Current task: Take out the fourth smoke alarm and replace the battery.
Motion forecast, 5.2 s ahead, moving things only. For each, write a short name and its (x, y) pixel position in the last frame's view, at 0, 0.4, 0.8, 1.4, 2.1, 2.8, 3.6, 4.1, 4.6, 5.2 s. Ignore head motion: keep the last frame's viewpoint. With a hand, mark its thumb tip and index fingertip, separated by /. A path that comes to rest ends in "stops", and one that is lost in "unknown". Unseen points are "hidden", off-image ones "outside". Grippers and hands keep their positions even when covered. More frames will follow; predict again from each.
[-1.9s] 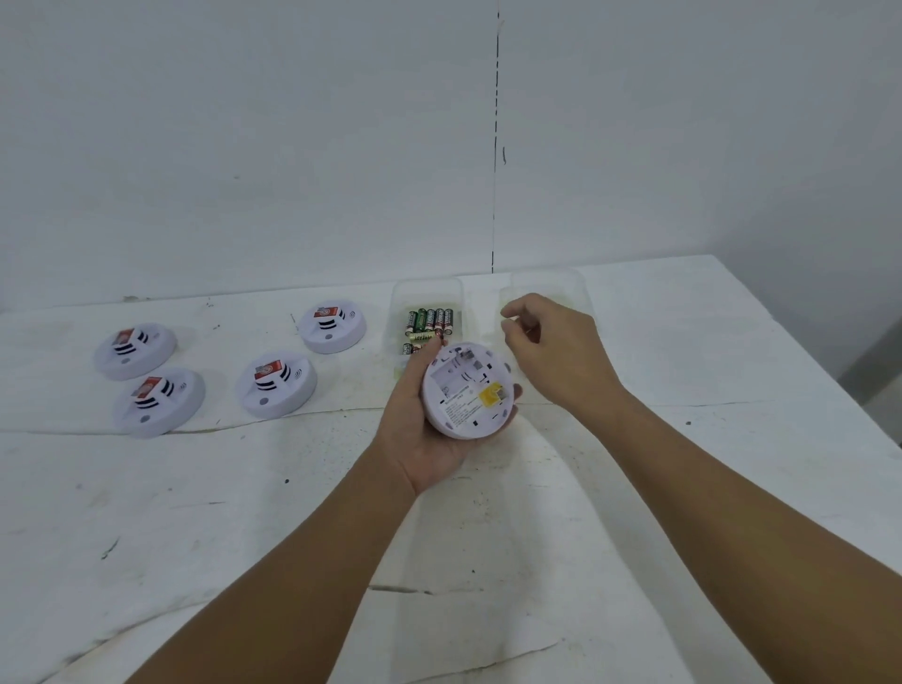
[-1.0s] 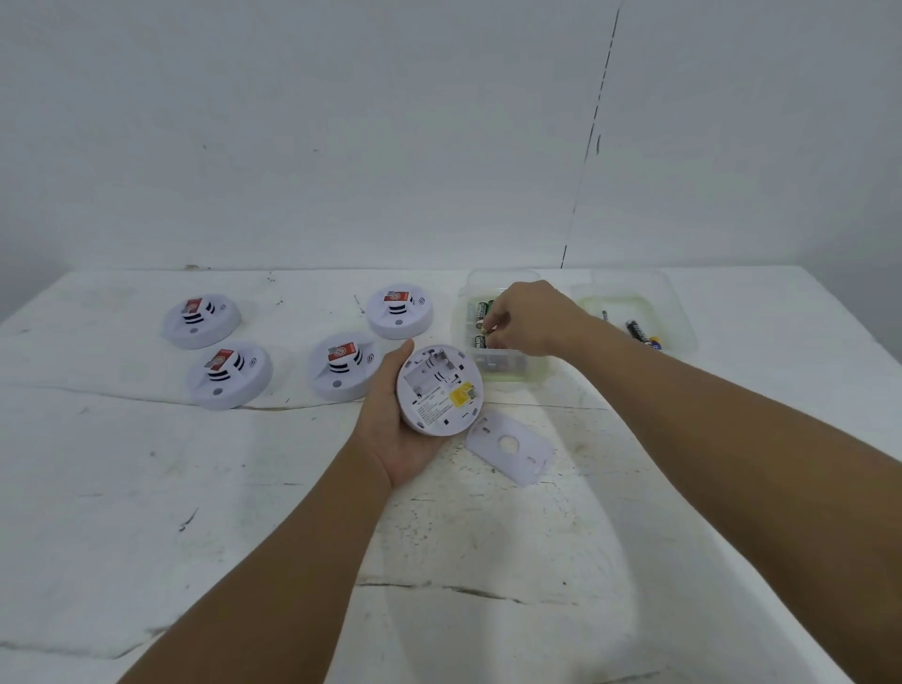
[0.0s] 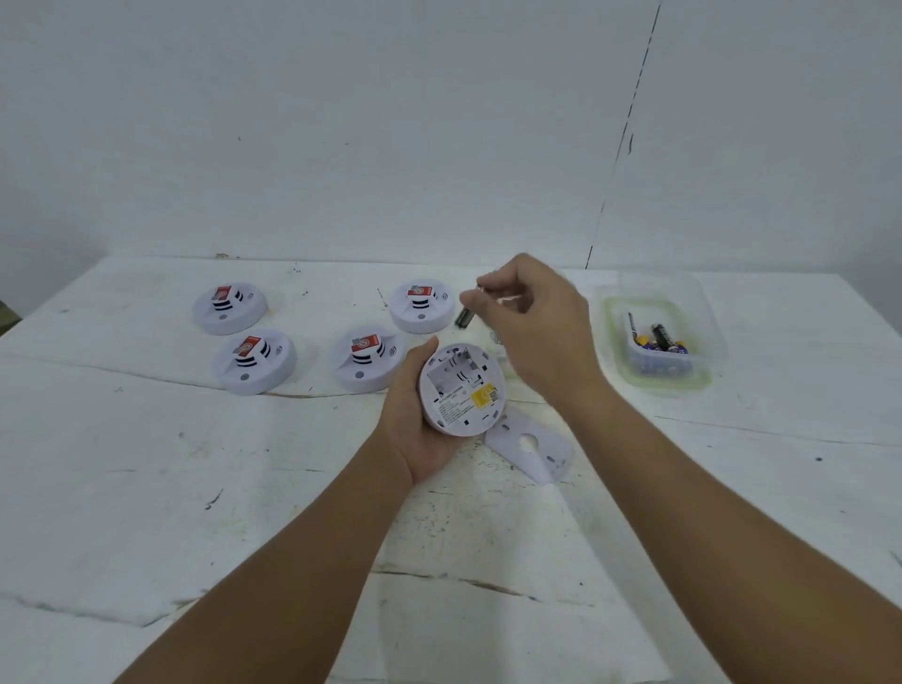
white round smoke alarm: (462, 389) (454, 414) (465, 424) (472, 429) (470, 429) stops
black AA battery: (468, 312) (458, 394) (464, 413) (470, 417) (472, 417) (470, 415) (471, 418) (466, 418) (463, 422) (460, 413)
left hand: (439, 342)/(477, 349) (429, 361)/(481, 378) (453, 374)/(491, 373) (453, 378)/(494, 378) (454, 379)/(493, 381) stops
right hand: (471, 292)/(487, 297) (465, 375)/(475, 377) (479, 415)/(486, 394) (486, 418)/(491, 392) (482, 419)/(493, 394) (479, 419)/(490, 392) (477, 420)/(490, 396) (495, 412)/(491, 396) (483, 420)/(481, 408) (497, 413)/(488, 386)

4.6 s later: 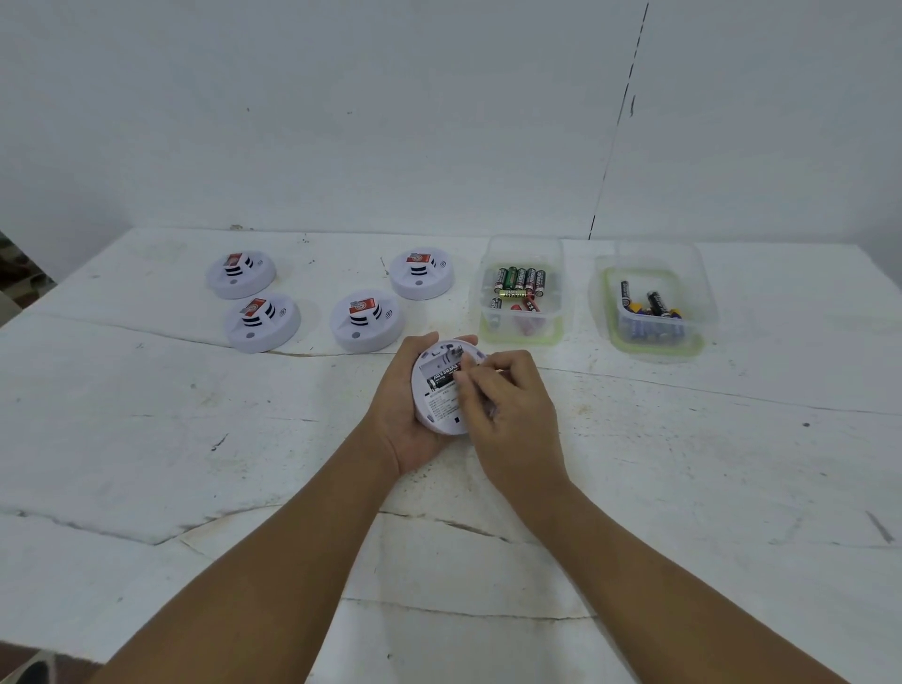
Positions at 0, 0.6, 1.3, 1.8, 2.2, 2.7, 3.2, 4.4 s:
white round smoke alarm: (452, 386) (449, 380) (449, 352) stops
black AA battery: (447, 377) (445, 369) (442, 341) stops
black AA battery: hidden hidden hidden hidden (499, 289) (439, 326) (432, 331) (436, 334)
left hand: (438, 338)/(476, 342) (437, 339)/(471, 340) (432, 313)/(463, 317) (433, 313)/(462, 319) (432, 310)/(463, 318) (435, 310)/(466, 320) (439, 312)/(468, 325) (443, 311)/(480, 328)
right hand: (464, 375)/(465, 365) (477, 368)/(471, 343) (507, 291)/(500, 286) (511, 303)/(496, 295) (503, 302)/(511, 286) (424, 342)/(450, 315) (416, 341)/(447, 331) (435, 343)/(443, 322)

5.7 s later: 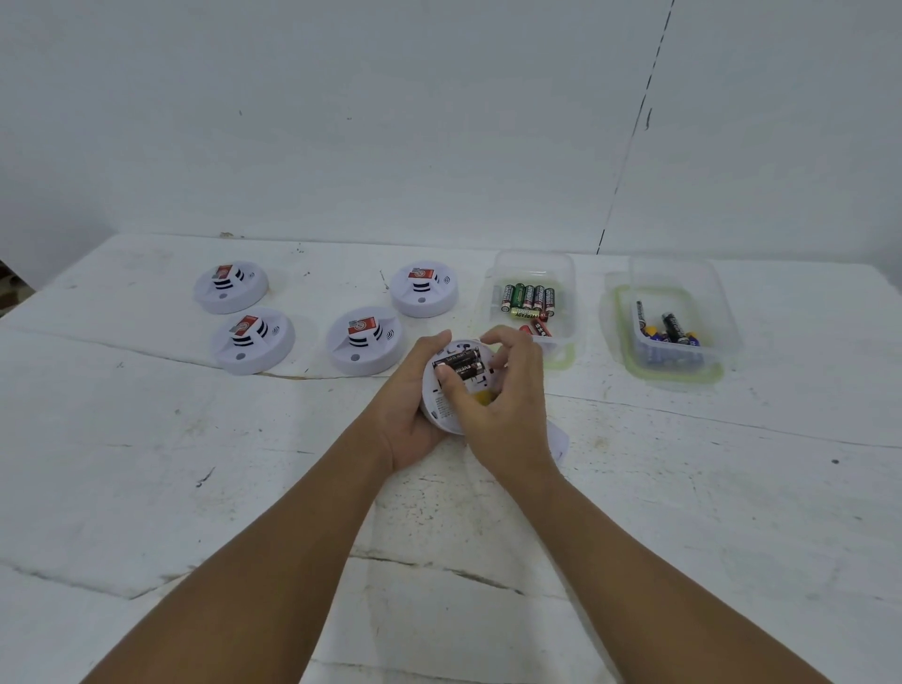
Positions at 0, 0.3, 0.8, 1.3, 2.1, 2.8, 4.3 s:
black AA battery: (467, 371) (467, 372) (449, 368) (442, 364) hidden hidden hidden
black AA battery: (457, 361) (457, 361) (445, 356) (436, 353) hidden hidden hidden
white plastic mounting plate: (555, 441) (555, 441) (555, 441) (518, 445) (441, 401) (441, 384) (448, 393)
left hand: (455, 339)/(494, 359) (452, 339)/(492, 361) (434, 336)/(471, 349) (423, 334)/(466, 343) (428, 328)/(473, 347) (429, 322)/(484, 348) (435, 325)/(486, 348)
right hand: (445, 368)/(483, 338) (443, 367)/(485, 340) (473, 330)/(497, 333) (493, 455)/(521, 402) (427, 395)/(451, 340) (432, 384)/(457, 342) (434, 392)/(475, 350)

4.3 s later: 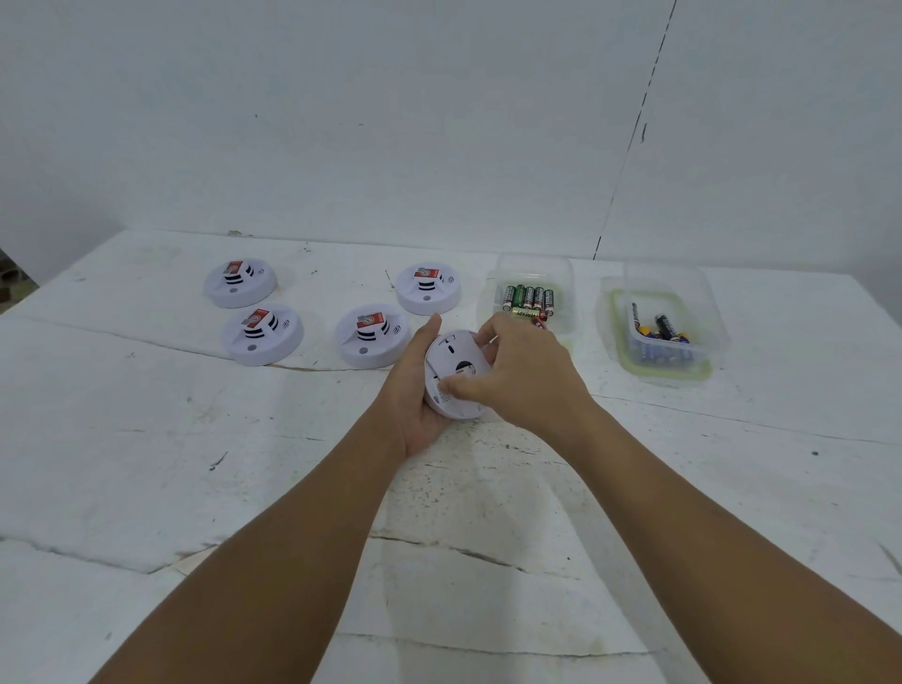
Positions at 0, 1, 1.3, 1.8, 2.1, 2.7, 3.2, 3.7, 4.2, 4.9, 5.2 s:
white round smoke alarm: (462, 375) (463, 379) (461, 379) (460, 379) (464, 381) (466, 382) (468, 378) (498, 378) (492, 381) (500, 378) (499, 381)
white plastic mounting plate: (465, 369) (466, 374) (465, 374) (462, 376) (467, 378) (469, 380) (473, 386) hidden hidden hidden hidden
left hand: (441, 320)/(490, 343) (449, 326)/(489, 348) (445, 328)/(489, 347) (443, 334)/(484, 346) (451, 329)/(489, 352) (453, 330)/(488, 353) (451, 323)/(485, 346) (471, 329)/(467, 314) (460, 380)/(458, 385) (468, 348)/(476, 361) (468, 360)/(468, 385)
right hand: (441, 382)/(480, 344) (436, 376)/(486, 349) (437, 371)/(481, 349) (437, 386)/(467, 345) (438, 377)/(487, 348) (441, 371)/(491, 349) (461, 350)/(491, 354) (519, 363)/(507, 351) (519, 377)/(524, 368) (524, 392)/(519, 356) (533, 384)/(527, 368)

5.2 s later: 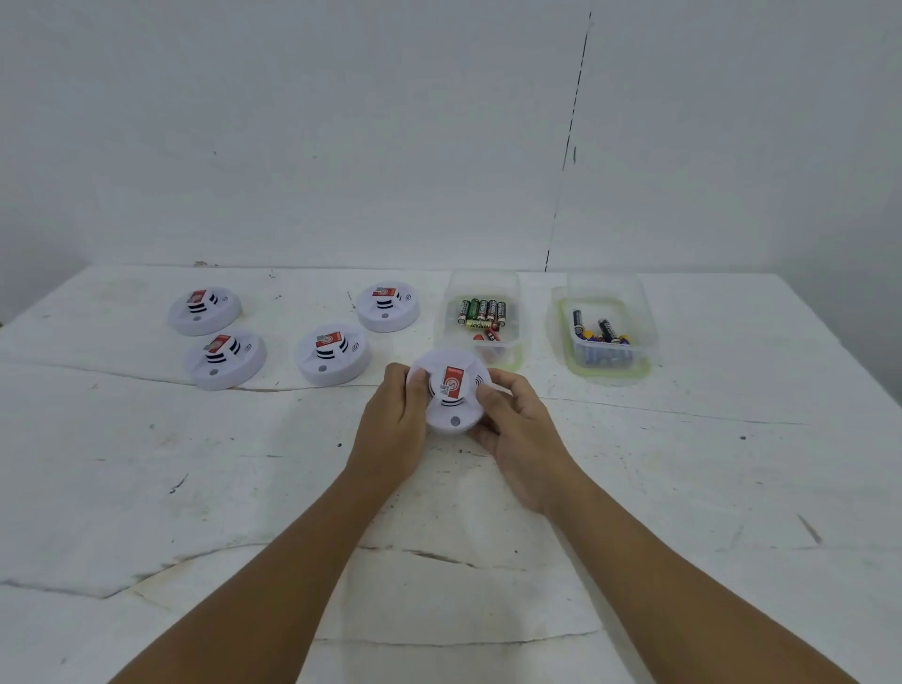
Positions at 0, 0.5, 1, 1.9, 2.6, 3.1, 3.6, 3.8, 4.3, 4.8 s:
right hand: (480, 390)/(477, 376) (460, 433)/(463, 372) (458, 434)/(466, 370) (457, 436)/(466, 372) (454, 436)/(468, 370) (459, 434)/(460, 373) stops

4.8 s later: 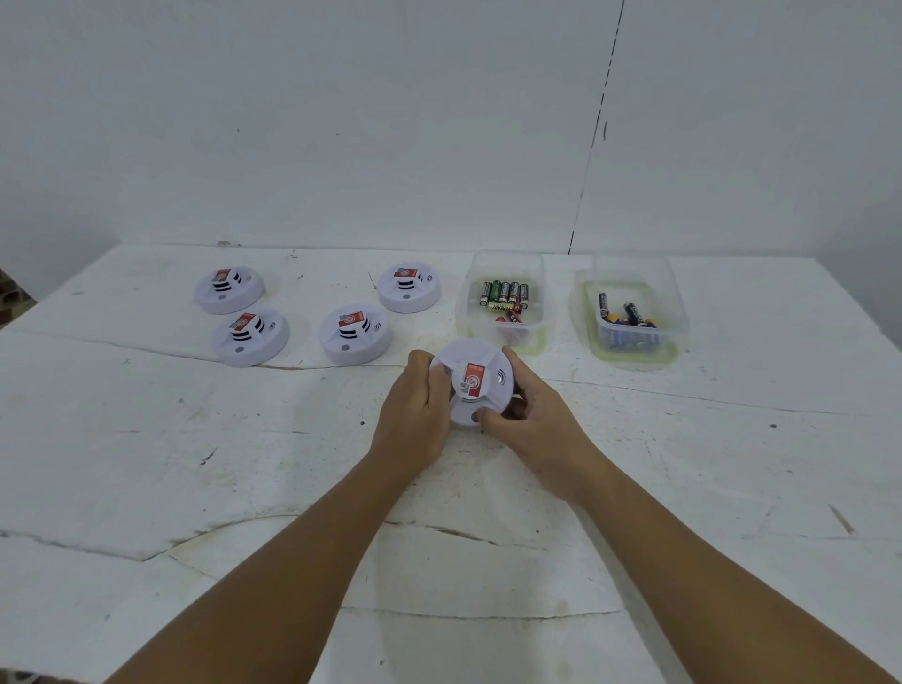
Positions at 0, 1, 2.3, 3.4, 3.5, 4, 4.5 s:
right hand: (476, 415)/(482, 352) (477, 416)/(487, 353) (475, 418)/(494, 353) (472, 417)/(493, 354) (474, 415)/(494, 354) (495, 398)/(494, 357) (493, 395)/(496, 356)

